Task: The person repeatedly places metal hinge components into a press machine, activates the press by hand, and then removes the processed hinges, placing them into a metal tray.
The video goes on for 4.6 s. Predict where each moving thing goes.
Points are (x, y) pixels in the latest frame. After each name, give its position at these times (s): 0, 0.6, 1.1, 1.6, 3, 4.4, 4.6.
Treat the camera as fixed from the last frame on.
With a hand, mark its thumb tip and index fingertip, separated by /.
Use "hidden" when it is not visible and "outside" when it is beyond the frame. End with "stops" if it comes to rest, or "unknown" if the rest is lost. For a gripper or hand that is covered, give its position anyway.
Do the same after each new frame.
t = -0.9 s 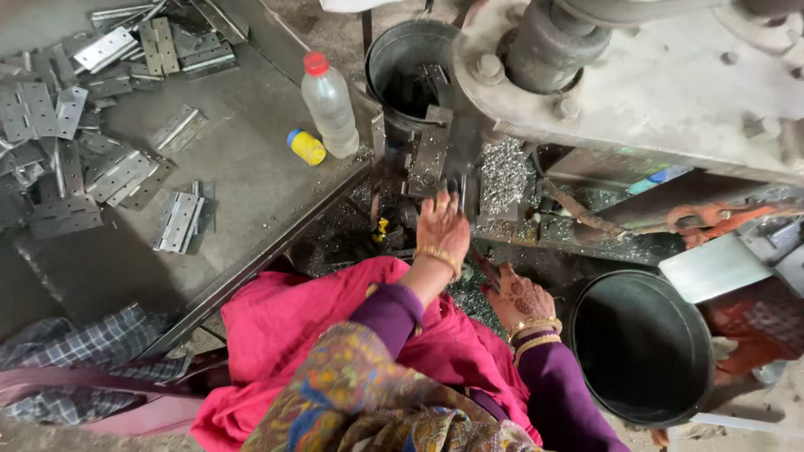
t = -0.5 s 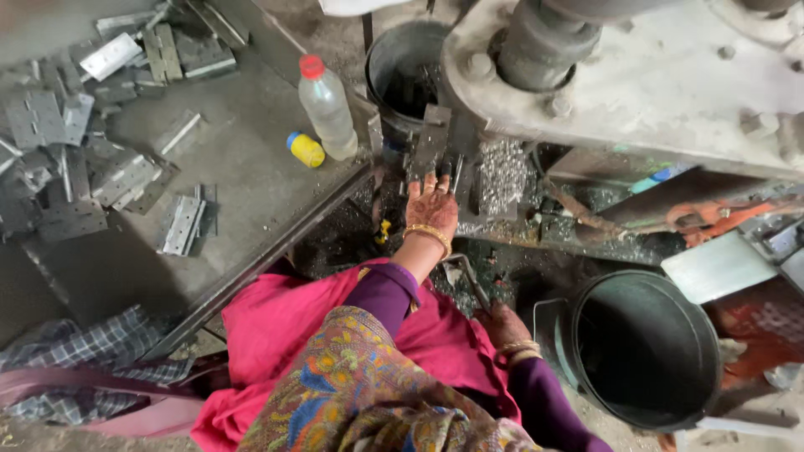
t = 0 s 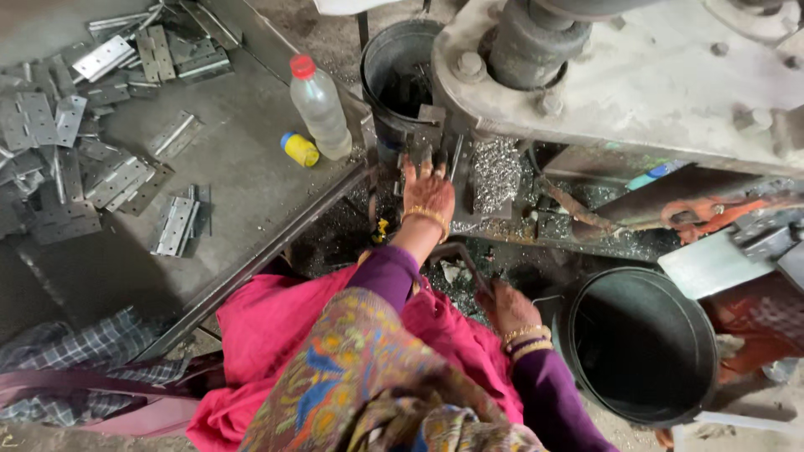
metal press lever handle: (475, 274) (469, 291) (484, 263) (483, 259) (472, 272) (493, 248) (496, 252)
steel hinge: (443, 157) (445, 149) (443, 188) (437, 177) (444, 158) hidden hidden
steel hinge: (176, 226) (176, 226) (176, 226) (176, 226) (176, 226) (176, 211) (196, 206)
left hand: (441, 194)/(441, 186) (448, 174)/(449, 158) (456, 221)/(452, 199) (441, 200)/(437, 186) (441, 192)/(442, 179) (210, 215)/(198, 213) (206, 215)/(206, 215)
right hand: (478, 301)/(490, 299) (473, 307)/(486, 306) (483, 281)/(505, 263) (481, 282)/(502, 254) (472, 290)/(486, 294) (511, 259)/(529, 252) (513, 257)/(531, 249)

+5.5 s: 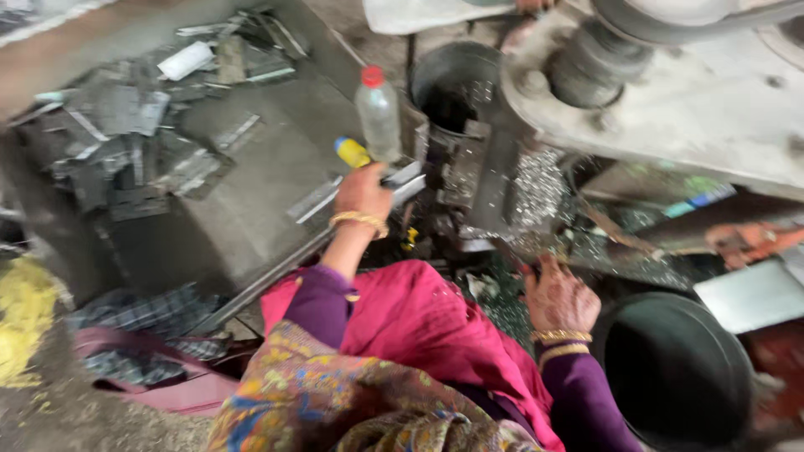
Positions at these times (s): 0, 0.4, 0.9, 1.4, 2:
metal press lever handle: (513, 259) (520, 276) (507, 303) (500, 301) (496, 304)
steel hinge: (401, 183) (492, 208) (493, 191) (486, 188) (493, 168)
left hand: (382, 191)/(384, 173) (490, 233)/(486, 229) (487, 217)/(488, 201) (482, 218)/(482, 207) (487, 199)/(489, 182)
right hand: (529, 275)/(544, 263) (523, 297)/(539, 279) (501, 321)/(514, 317) (502, 327)/(508, 324) (497, 321)/(507, 323)

